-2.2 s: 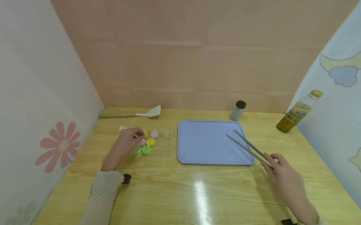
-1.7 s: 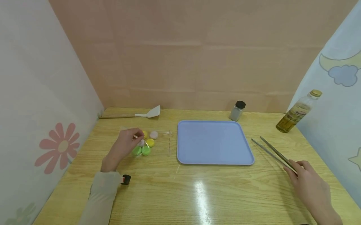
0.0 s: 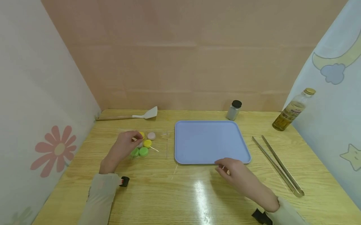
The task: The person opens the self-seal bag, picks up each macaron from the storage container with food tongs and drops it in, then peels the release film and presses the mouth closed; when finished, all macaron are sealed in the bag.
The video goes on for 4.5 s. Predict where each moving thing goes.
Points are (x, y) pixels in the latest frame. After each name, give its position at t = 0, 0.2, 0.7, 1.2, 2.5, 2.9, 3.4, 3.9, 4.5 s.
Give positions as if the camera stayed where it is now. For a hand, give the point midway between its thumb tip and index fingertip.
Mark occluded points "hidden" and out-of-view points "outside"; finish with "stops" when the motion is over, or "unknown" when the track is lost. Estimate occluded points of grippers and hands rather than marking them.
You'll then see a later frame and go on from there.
clear self-seal bag of macarons: (147, 144) (148, 144) (148, 144) (148, 144) (149, 145) (155, 143) (166, 142) (179, 145) (192, 161)
thin release film strip: (167, 146) (167, 147) (167, 149) (167, 149) (162, 141) (163, 131) (170, 126) (193, 125) (197, 138)
left hand: (144, 141) (144, 142) (146, 138) (153, 128) (157, 125) (150, 120) (147, 119) (152, 129) (169, 153)
right hand: (218, 169) (200, 177) (173, 182) (162, 173) (158, 162) (165, 155) (187, 148) (211, 143) (220, 156)

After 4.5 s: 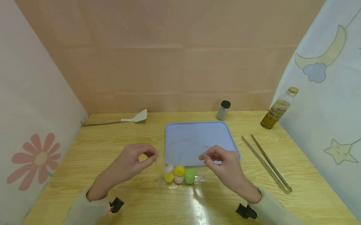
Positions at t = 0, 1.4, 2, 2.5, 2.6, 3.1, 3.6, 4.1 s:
clear self-seal bag of macarons: (182, 164) (187, 165) (189, 164) (189, 163) (189, 163) (187, 168) stops
thin release film strip: (186, 141) (192, 143) (193, 140) (194, 140) (194, 139) (208, 141) stops
left hand: (157, 158) (161, 153) (169, 154) (170, 152) (170, 152) (171, 152) stops
right hand: (209, 158) (218, 157) (219, 154) (221, 147) (224, 144) (178, 148) (169, 145) (169, 145)

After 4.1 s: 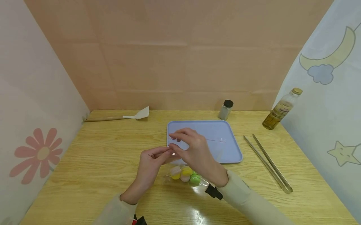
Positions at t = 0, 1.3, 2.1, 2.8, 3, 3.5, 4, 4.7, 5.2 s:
right hand: (171, 142) (171, 145) (172, 146) (174, 145) (174, 145) (175, 144) (175, 144) (177, 141) (181, 136)

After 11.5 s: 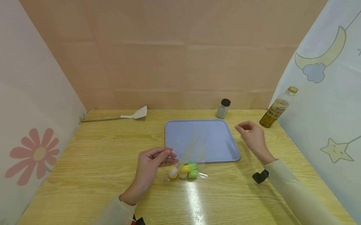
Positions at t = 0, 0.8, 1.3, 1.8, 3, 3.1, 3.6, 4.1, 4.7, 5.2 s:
left hand: (173, 152) (173, 151) (173, 151) (173, 151) (172, 151) (173, 151) (172, 150) (171, 149) (166, 146) (165, 146)
right hand: (242, 126) (237, 132) (228, 136) (230, 136) (224, 140) (225, 139) (228, 137) (212, 140) (210, 137) (214, 140)

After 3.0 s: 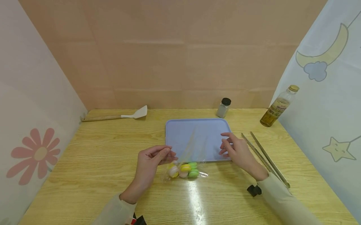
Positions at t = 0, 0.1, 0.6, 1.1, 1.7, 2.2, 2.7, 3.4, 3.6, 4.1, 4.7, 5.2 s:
left hand: (172, 150) (172, 150) (172, 150) (171, 148) (165, 146) (164, 145) (164, 144) (161, 142) (161, 142) (160, 147) stops
right hand: (224, 139) (225, 139) (228, 137) (212, 140) (210, 136) (214, 139) (216, 141) (217, 141) (218, 142) (219, 143) (219, 146) (219, 147)

